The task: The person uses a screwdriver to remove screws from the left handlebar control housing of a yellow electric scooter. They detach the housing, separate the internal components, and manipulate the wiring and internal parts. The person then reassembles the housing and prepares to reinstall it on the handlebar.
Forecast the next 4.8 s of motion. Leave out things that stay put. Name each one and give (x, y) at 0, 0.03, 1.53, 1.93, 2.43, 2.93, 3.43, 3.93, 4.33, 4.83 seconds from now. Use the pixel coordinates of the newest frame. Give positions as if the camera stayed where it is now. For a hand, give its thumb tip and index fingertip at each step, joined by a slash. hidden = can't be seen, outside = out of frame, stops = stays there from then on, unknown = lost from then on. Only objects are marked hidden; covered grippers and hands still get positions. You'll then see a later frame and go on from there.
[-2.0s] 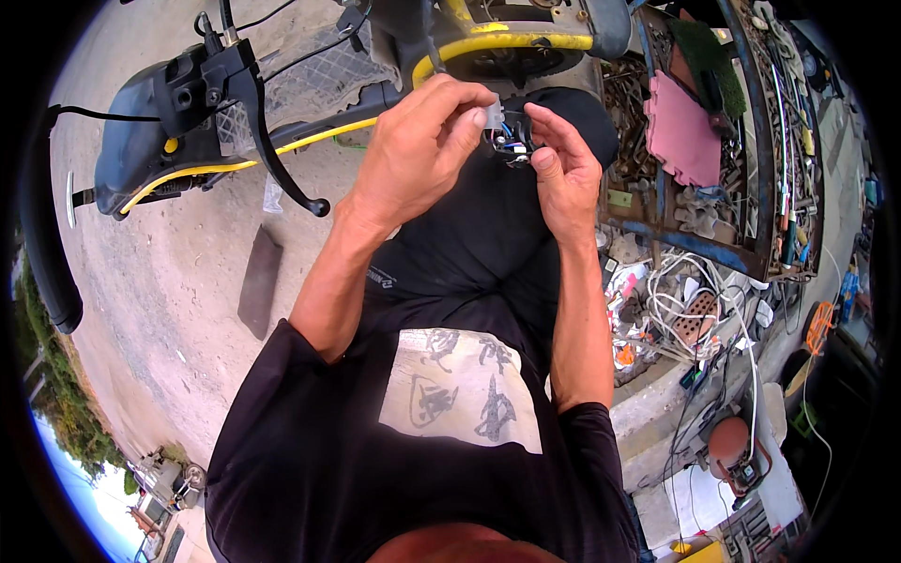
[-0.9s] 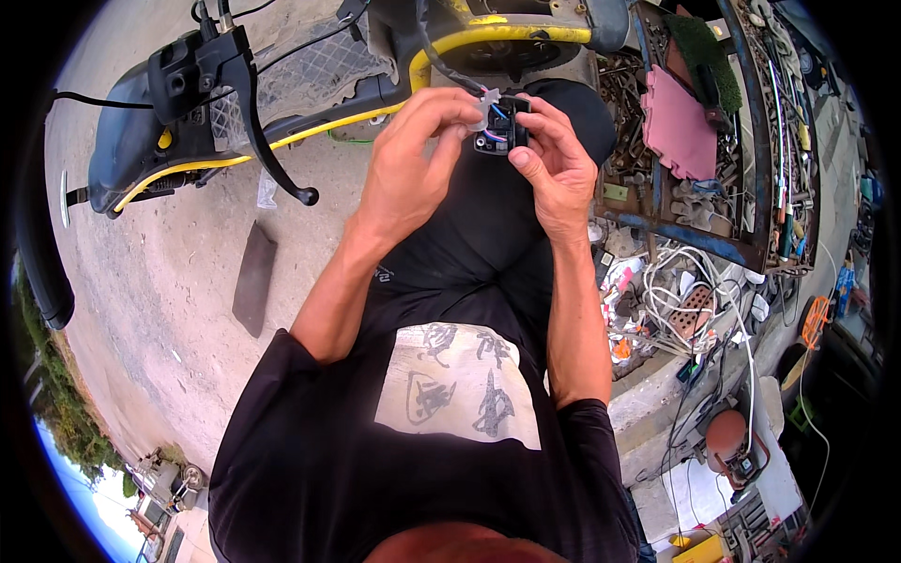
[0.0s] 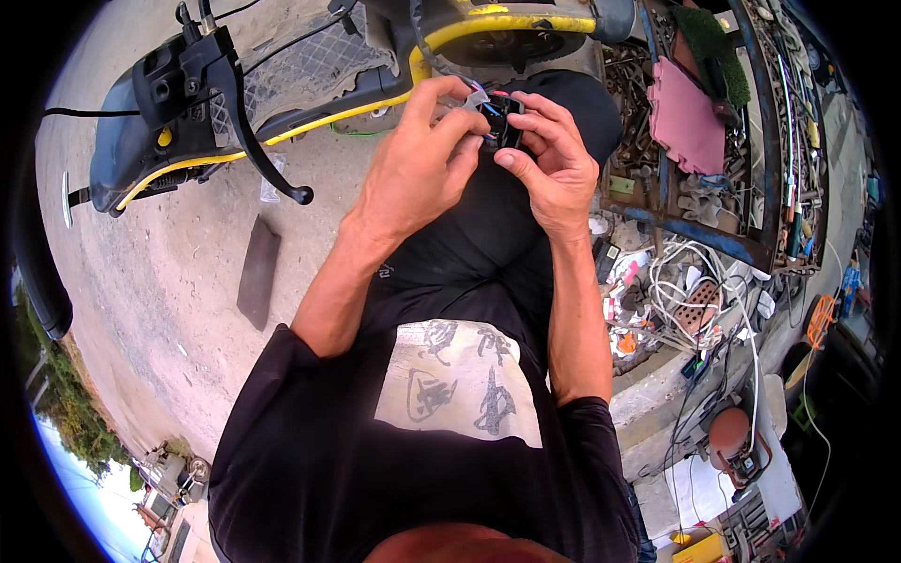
black switch housing with wires and metal plate: (497, 120) (497, 120) (498, 118) (504, 116) (504, 114) (505, 114) (502, 119) (516, 123) (513, 123) (496, 116)
black sheathed cable with connector: (420, 39) (420, 39) (420, 39) (420, 39) (420, 39) (420, 39) (420, 39) (448, 24) (438, 3) (434, 2)
left hand: (469, 142)/(481, 128) (469, 141)/(480, 127) (454, 110)/(446, 81) (479, 122)/(465, 94) (472, 105)/(464, 84) (472, 103)/(462, 86) (474, 110)/(462, 96) (465, 59)/(456, 43) (462, 28)/(454, 13) outside
right hand: (497, 156)/(512, 116) (497, 156)/(512, 116) (499, 156)/(515, 131) (498, 150)/(518, 127) (492, 148)/(516, 122) (494, 148)/(522, 121) (499, 152)/(523, 129) (520, 154)/(543, 134) (520, 152)/(541, 129) (505, 147)/(525, 124)

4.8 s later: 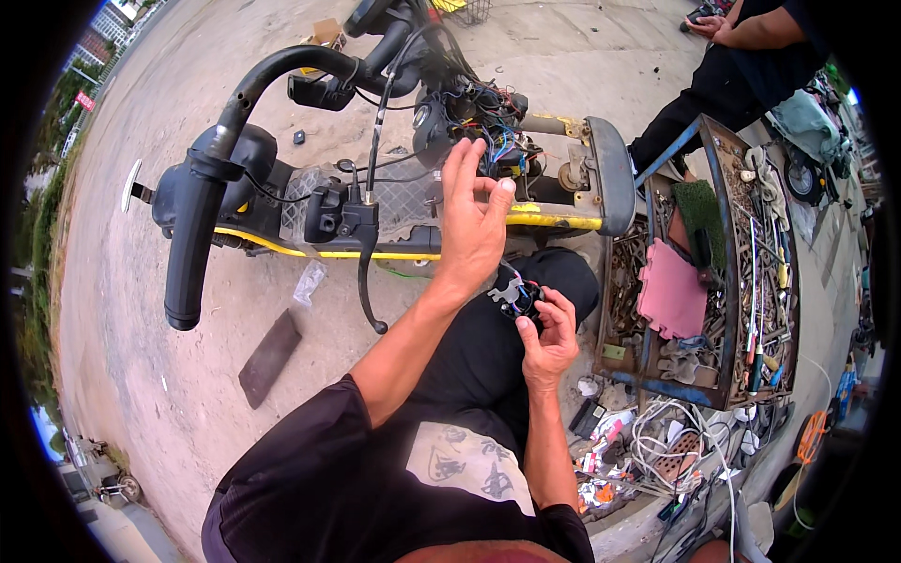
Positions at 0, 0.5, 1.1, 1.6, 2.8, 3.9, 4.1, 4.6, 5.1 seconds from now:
black switch housing with wires and metal plate: (517, 296) (524, 298) (520, 294) (520, 292) (523, 293) (521, 292) (522, 292) (528, 292) (544, 286)
left hand: (508, 181)/(480, 144) (494, 169)/(481, 141) (469, 148)/(468, 143) (450, 153)/(455, 150) (447, 154)/(454, 153) (450, 156)/(447, 150) (453, 163)/(445, 151) (482, 255)/(472, 229) (517, 292)/(519, 275)
right hand: (519, 319)/(536, 304) (525, 321)/(543, 306) (525, 317)/(542, 302) (526, 317)/(543, 300) (526, 316)/(543, 299) (525, 316)/(542, 299) (524, 316)/(542, 300) (531, 313)/(546, 295) (543, 302)/(555, 289)

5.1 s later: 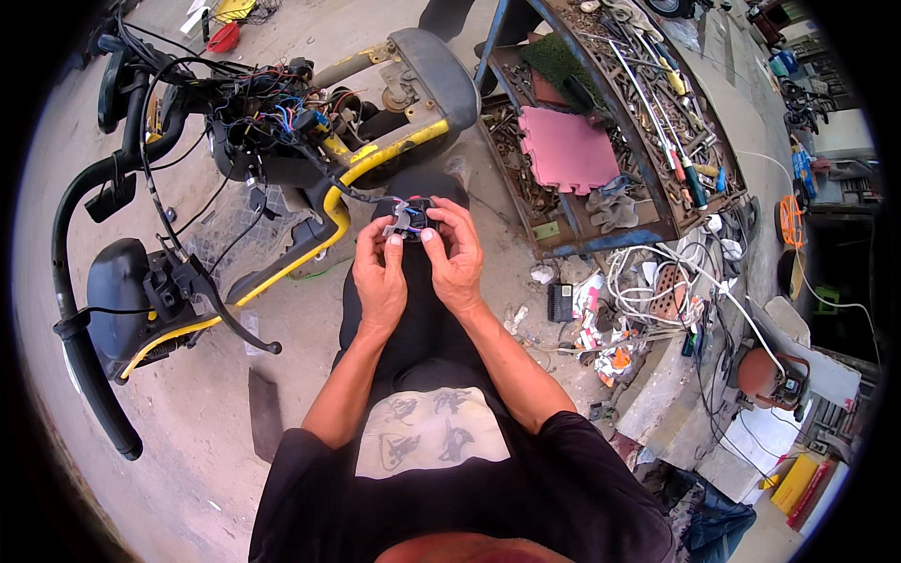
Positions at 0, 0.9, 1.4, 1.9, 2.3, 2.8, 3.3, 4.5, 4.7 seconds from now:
black switch housing with wires and metal plate: (411, 218) (416, 222) (419, 214) (415, 170) (408, 128) (393, 121) stops
left hand: (397, 237)/(391, 219) (414, 236)/(404, 222) (413, 227)/(405, 216) (410, 182)/(407, 177) (400, 147)/(395, 140) (400, 152)/(388, 140) (467, 248)/(437, 207) (459, 315)/(454, 278) (442, 306)/(440, 263)
right hand: (427, 232)/(431, 213) (436, 236)/(444, 210) (434, 232)/(452, 201) (438, 179)/(448, 149) (428, 135)/(431, 114) (438, 143)/(447, 117) (446, 181)/(450, 176) (466, 191)/(474, 170) (486, 247)/(500, 218)

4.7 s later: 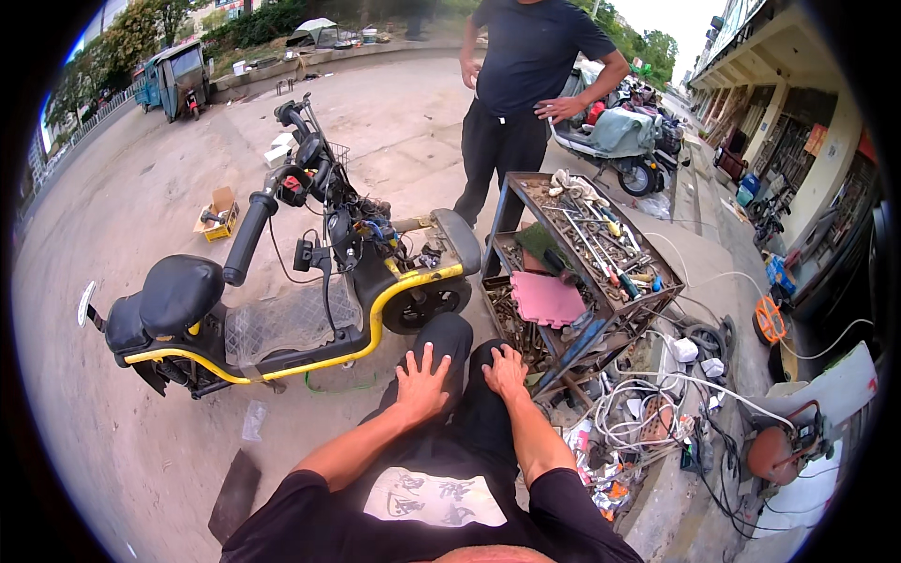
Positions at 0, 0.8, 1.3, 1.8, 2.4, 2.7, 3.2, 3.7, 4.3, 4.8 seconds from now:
left hand: (446, 397)/(449, 358) (458, 385)/(447, 350) (463, 409)/(431, 393) (370, 456)/(373, 483) (280, 529)/(312, 523) (248, 535)/(280, 527) (138, 484)/(165, 490) (117, 489)/(141, 501) unknown
right hand: (483, 362)/(495, 343) (470, 367)/(479, 347) (478, 406)/(476, 388) (521, 369)/(529, 377) (256, 367)/(273, 376) (199, 385)/(216, 393) (138, 372)/(152, 379) (101, 379)/(112, 386) (75, 373)/(82, 383) (70, 298)/(74, 307)

